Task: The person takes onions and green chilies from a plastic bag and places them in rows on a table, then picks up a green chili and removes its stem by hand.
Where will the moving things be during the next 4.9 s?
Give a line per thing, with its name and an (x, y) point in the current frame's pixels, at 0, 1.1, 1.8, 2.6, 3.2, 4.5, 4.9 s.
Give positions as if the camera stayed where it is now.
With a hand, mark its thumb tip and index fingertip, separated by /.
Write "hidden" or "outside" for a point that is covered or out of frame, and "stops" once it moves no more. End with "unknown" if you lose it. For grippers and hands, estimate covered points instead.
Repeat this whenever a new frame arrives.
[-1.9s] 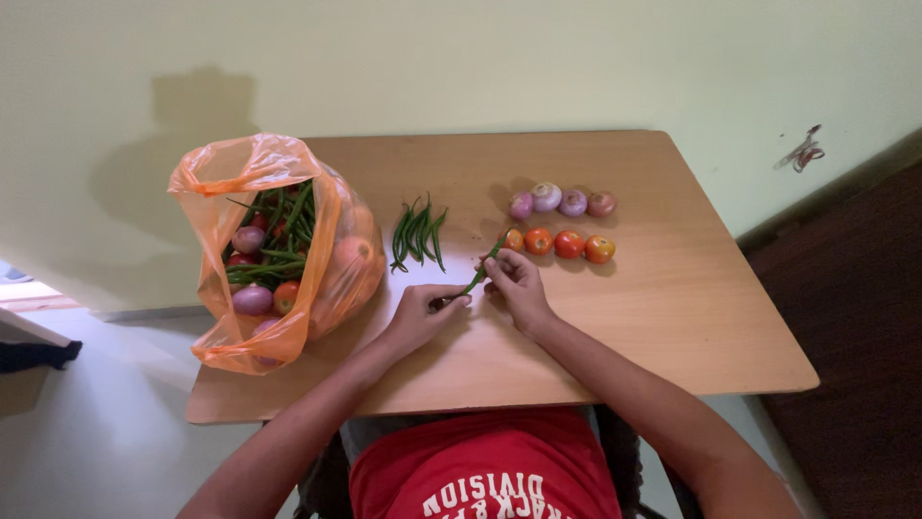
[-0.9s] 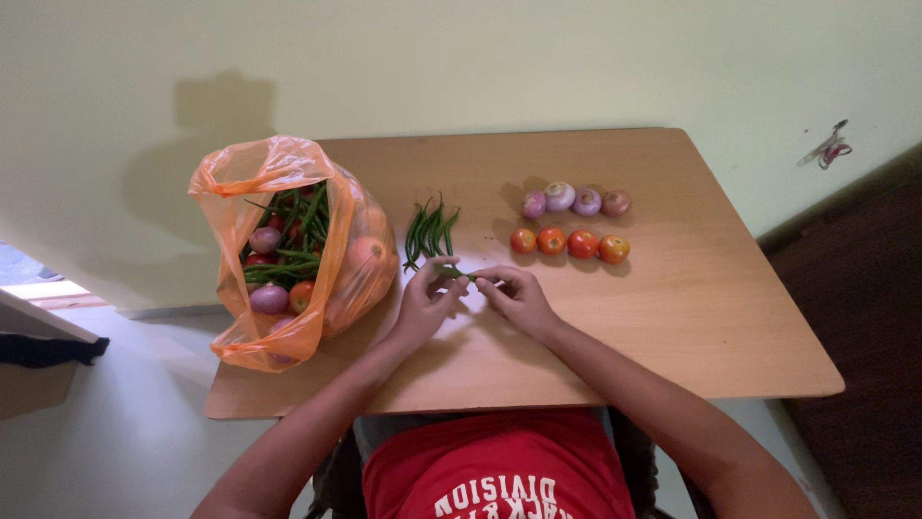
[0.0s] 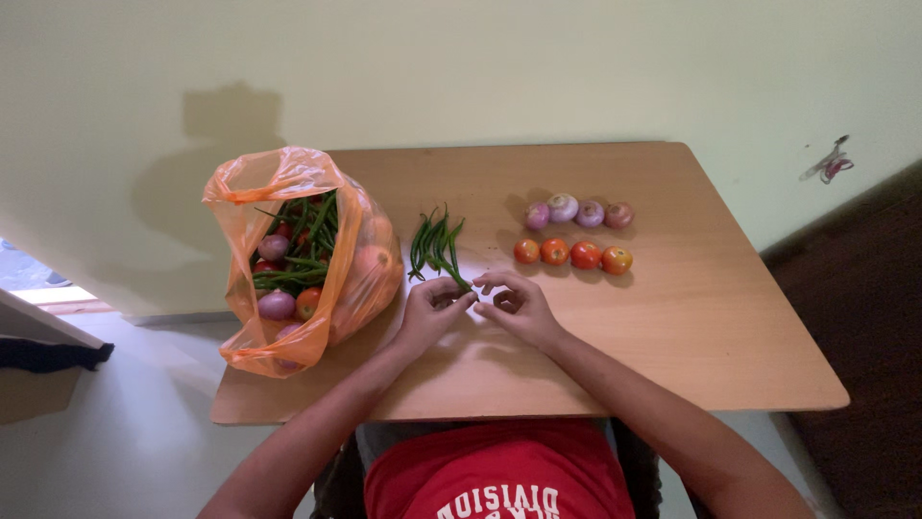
long slender green chili: (452, 272) (487, 280) (503, 278) (467, 290) (456, 286) (456, 276) (447, 288)
left hand: (473, 299)/(473, 292) (464, 287)/(466, 285) (476, 304)/(480, 294) (444, 276)/(438, 265) (461, 288)/(462, 280) (422, 261)/(436, 247) (476, 303)/(479, 296)
right hand: (479, 309)/(475, 286) (510, 268)/(512, 285) (513, 270)/(505, 275) (485, 300)/(483, 295) (477, 314)/(478, 307) (484, 298)/(485, 301) (481, 308)/(486, 306)

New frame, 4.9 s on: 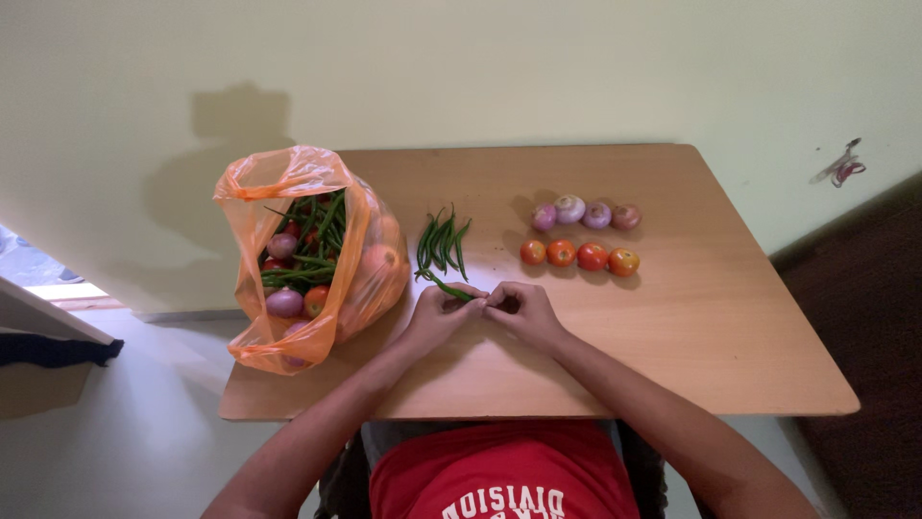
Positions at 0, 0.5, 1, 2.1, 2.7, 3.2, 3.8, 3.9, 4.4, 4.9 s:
long slender green chili: (451, 290) (459, 280) (487, 276) (513, 277) (496, 292) (509, 278) (482, 292) (481, 293) (469, 289) (461, 281)
left hand: (480, 304)/(483, 297) (438, 270)/(453, 271) (456, 279)/(461, 278) (483, 309)/(487, 301) (483, 307)/(489, 302) (484, 307)/(487, 304) (473, 292)/(482, 299) (470, 289)/(481, 301) (471, 293)/(475, 300) (475, 296)/(475, 290)
right hand: (484, 309)/(490, 308) (487, 299)/(492, 305) (523, 266)/(520, 280) (521, 268)/(518, 273) (492, 299)/(489, 297) (518, 272)/(509, 280) (486, 309)/(477, 287) (484, 316)/(474, 284) (478, 322)/(467, 277) (480, 311)/(479, 313)

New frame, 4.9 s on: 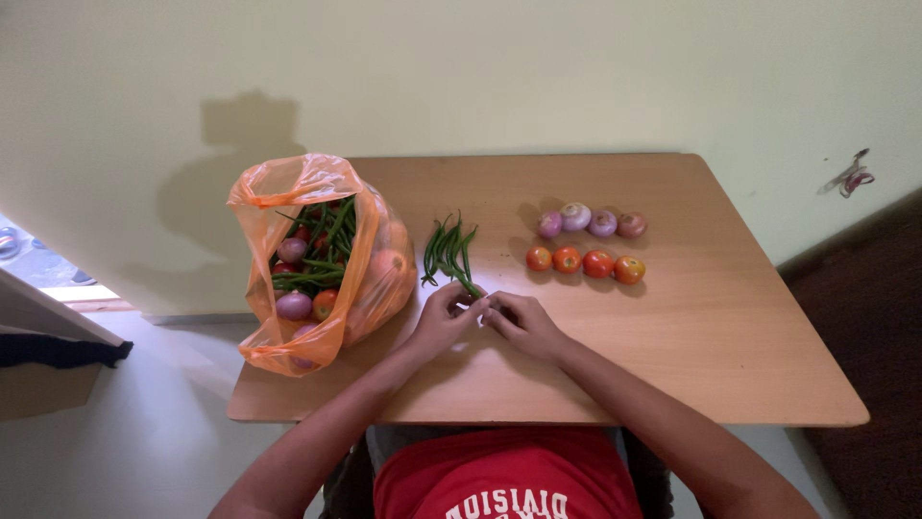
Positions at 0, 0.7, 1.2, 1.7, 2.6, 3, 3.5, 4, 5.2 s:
long slender green chili: (467, 284) (463, 281) (466, 280) (452, 272) (459, 277) (477, 278) (500, 273) (512, 277) (511, 291)
left hand: (481, 299)/(481, 293) (467, 290)/(472, 279) (482, 302)/(489, 290) (460, 278)/(462, 271) (475, 289)/(474, 286) (452, 272)/(455, 273) (487, 311)/(487, 302) (487, 310)/(488, 302) (486, 305)/(486, 292)
right hand: (486, 314)/(485, 316) (489, 311)/(488, 317) (489, 309)/(483, 316) (489, 305)/(485, 311) (489, 309)/(486, 310) (514, 281)/(506, 292) (496, 292)/(500, 286) (513, 276)/(509, 274) (494, 304)/(489, 293)

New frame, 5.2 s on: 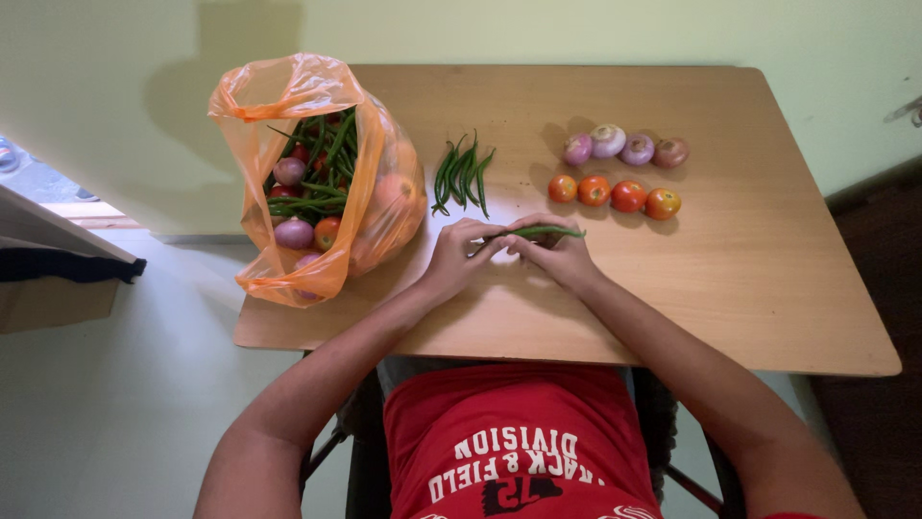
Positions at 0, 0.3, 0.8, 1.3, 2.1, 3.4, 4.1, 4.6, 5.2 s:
long slender green chili: (534, 231) (548, 221) (548, 225) (529, 227) (520, 225) (511, 225) (502, 223) stops
left hand: (506, 244)/(507, 230) (498, 234)/(500, 224) (499, 232)/(499, 229) (506, 238)/(504, 225) (504, 237)/(500, 227) (505, 241)/(493, 220) (496, 231)/(488, 216) (480, 215)/(478, 216) (480, 214)/(482, 221)
right hand: (515, 244)/(510, 231) (522, 228)/(520, 220) (520, 231)/(517, 224) (518, 235)/(514, 229) (525, 227)/(523, 225) (531, 221)/(529, 223) (535, 216)/(533, 219) (534, 216)/(531, 220) (556, 201)/(547, 213)

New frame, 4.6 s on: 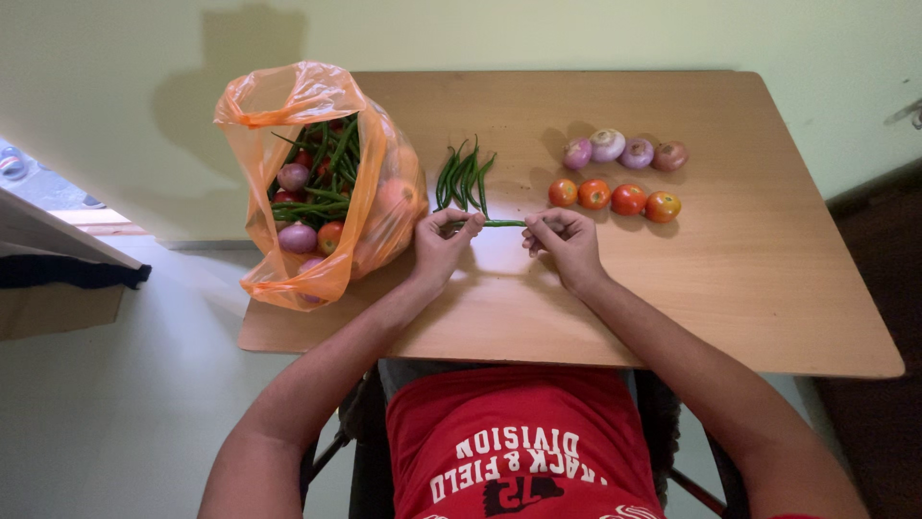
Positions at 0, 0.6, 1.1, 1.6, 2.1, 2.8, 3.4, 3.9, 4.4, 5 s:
long slender green chili: (498, 223) (501, 220) (479, 214) (505, 199) (513, 224) (484, 201) (478, 198) stops
left hand: (480, 220)/(477, 221) (479, 219)/(481, 226) (491, 229)/(487, 223) (503, 247)/(500, 208) (503, 250)/(509, 225) (479, 243)/(476, 241) (489, 246)/(493, 235) (484, 240)/(483, 220) (500, 237)/(497, 214) (465, 207)/(432, 152)
right hand: (533, 220)/(530, 225) (554, 205)/(546, 217) (509, 247)/(504, 236) (520, 232)/(511, 214) (516, 239)/(508, 217) (506, 247)/(505, 230) (506, 251)/(503, 235) (504, 252)/(501, 238) (507, 255)/(504, 243) (505, 256)/(503, 250)

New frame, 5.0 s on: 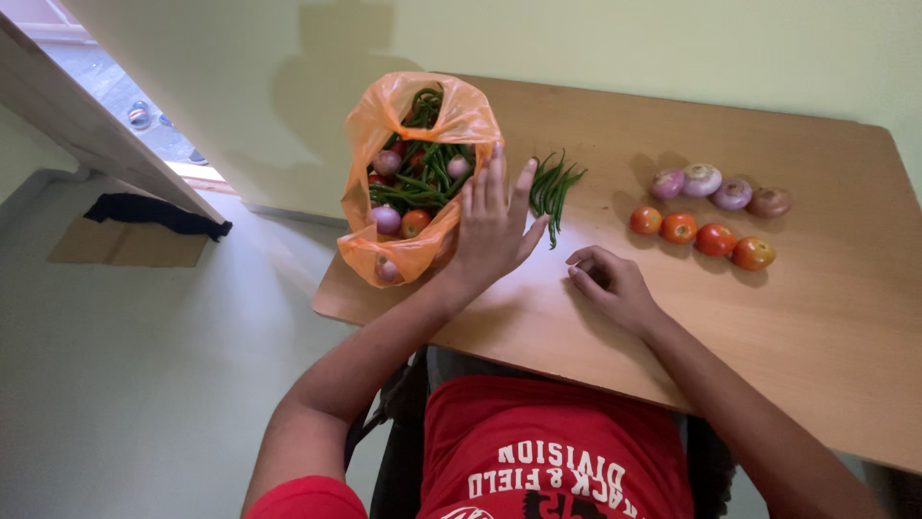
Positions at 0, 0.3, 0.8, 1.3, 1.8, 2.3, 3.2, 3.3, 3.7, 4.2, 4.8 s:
curved green chili: hidden hidden hidden (410, 187) (454, 190) (552, 252) (552, 234) (561, 238) (558, 241) (540, 252) (544, 252)
left hand: (546, 217)/(526, 159) (534, 211)/(523, 166) (416, 208)/(392, 192) (410, 208)/(408, 193) (445, 189)/(432, 182) (549, 258)/(554, 242) (561, 259)/(551, 232) (568, 264)/(566, 250) (566, 268)/(566, 256) (562, 273)/(570, 249) (560, 258)/(567, 247)
right hand: (574, 272)/(572, 266) (573, 274)/(573, 268) (574, 274)/(573, 269) (574, 275)/(573, 270) (575, 274)/(575, 268) (600, 243)/(579, 250) (568, 275)/(567, 272) (571, 272)/(568, 270) (569, 275)/(567, 275) (571, 276)/(570, 273) (588, 261)/(582, 264)

